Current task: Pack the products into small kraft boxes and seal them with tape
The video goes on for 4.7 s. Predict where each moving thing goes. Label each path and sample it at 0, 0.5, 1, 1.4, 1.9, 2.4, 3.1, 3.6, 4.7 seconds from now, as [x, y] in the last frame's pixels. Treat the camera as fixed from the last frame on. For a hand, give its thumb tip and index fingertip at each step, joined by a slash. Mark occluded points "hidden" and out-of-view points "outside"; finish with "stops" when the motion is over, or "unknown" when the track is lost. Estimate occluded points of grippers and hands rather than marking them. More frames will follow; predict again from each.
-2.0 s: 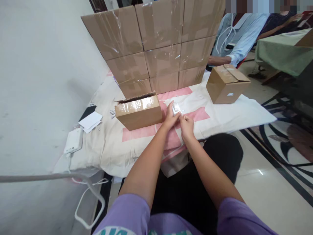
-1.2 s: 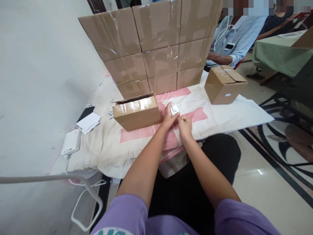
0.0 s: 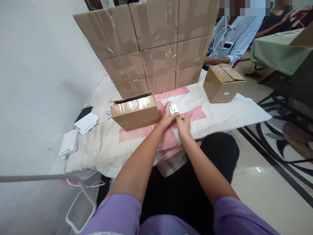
strip of clear tape: hidden hidden hidden hidden hidden hidden [171, 109] [168, 109] [146, 119]
right hand: [176, 116]/[182, 122] [176, 116]/[181, 122] [177, 117]/[181, 122] [177, 117]/[181, 122] [176, 120]/[181, 124] [176, 119]/[181, 123] [172, 110]/[179, 117] [169, 112]/[174, 119] [149, 125]/[152, 132]

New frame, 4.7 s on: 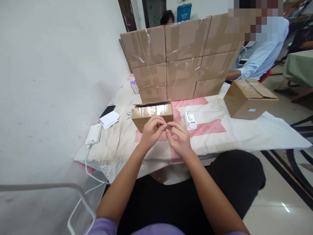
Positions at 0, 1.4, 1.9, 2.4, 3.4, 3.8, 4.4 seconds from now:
long kraft box: [151, 114] [156, 118] [156, 119] [157, 124] stops
strip of clear tape: [166, 125] [155, 105] [160, 109] [163, 111] [166, 112] stops
left hand: [167, 125]/[166, 127] [152, 99]/[151, 101] [157, 104]/[157, 107] [164, 101]/[163, 105] [170, 101]/[165, 109] [168, 103]/[164, 109] [164, 114]/[165, 105]
right hand: [168, 131]/[171, 138] [167, 126]/[172, 113] [168, 125]/[175, 111] [168, 124]/[169, 117] stops

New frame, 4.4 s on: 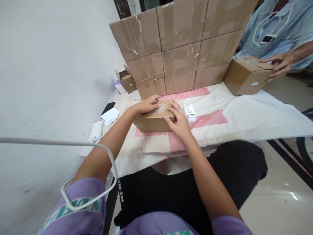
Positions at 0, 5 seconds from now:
left hand: [161, 107]/[162, 98] [160, 100]/[160, 106]

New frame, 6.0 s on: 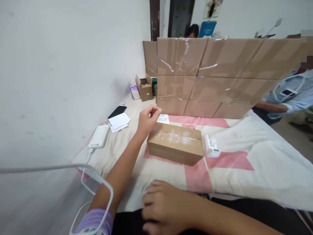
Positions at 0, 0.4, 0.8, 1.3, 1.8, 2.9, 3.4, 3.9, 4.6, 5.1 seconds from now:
small white label sticker: hidden hidden hidden hidden hidden hidden [165, 122] [169, 114] [203, 152] [205, 141]
left hand: [160, 111]/[159, 114] [150, 130]/[150, 133] [152, 128]/[152, 128] [164, 122]/[165, 122] [164, 122]/[166, 120] [166, 124]/[166, 126] [165, 122]/[164, 124] [169, 114]/[167, 113] [195, 156]/[207, 154] [182, 130]/[180, 127]
right hand: outside/[150, 223] [160, 205]/[167, 202] [159, 206]/[166, 204] [159, 211]/[168, 208] [159, 205]/[167, 206] [159, 203]/[170, 204] [159, 204]/[170, 204] unknown

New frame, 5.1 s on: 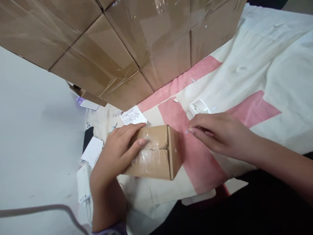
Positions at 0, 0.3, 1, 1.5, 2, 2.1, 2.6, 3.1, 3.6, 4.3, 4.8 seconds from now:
small white label sticker: [187, 131] [178, 152] [176, 150] [177, 152] stops
left hand: [145, 138]/[146, 126] [146, 138]/[146, 128] [147, 139]/[146, 130] stops
right hand: [193, 131]/[192, 135] [182, 151]/[184, 155] [178, 150]/[181, 153] [180, 148]/[183, 152] [178, 151]/[183, 156] [177, 151]/[182, 155] [176, 150]/[183, 150] [177, 145]/[194, 146] [178, 144]/[188, 148] [180, 151]/[184, 154] [180, 155]/[185, 156]

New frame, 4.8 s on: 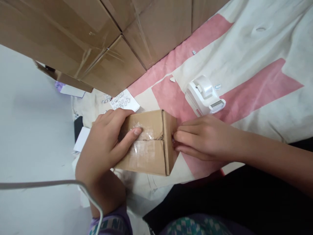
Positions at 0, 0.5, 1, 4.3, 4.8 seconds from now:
long kraft box: [143, 142] [144, 142] [144, 142] [128, 220] [143, 205]
purple tissue pack: [68, 89] [68, 89] [68, 89] outside outside
right hand: [178, 142]/[183, 143] [180, 141]/[187, 147] [178, 140]/[182, 145] outside [180, 227]/[171, 194]

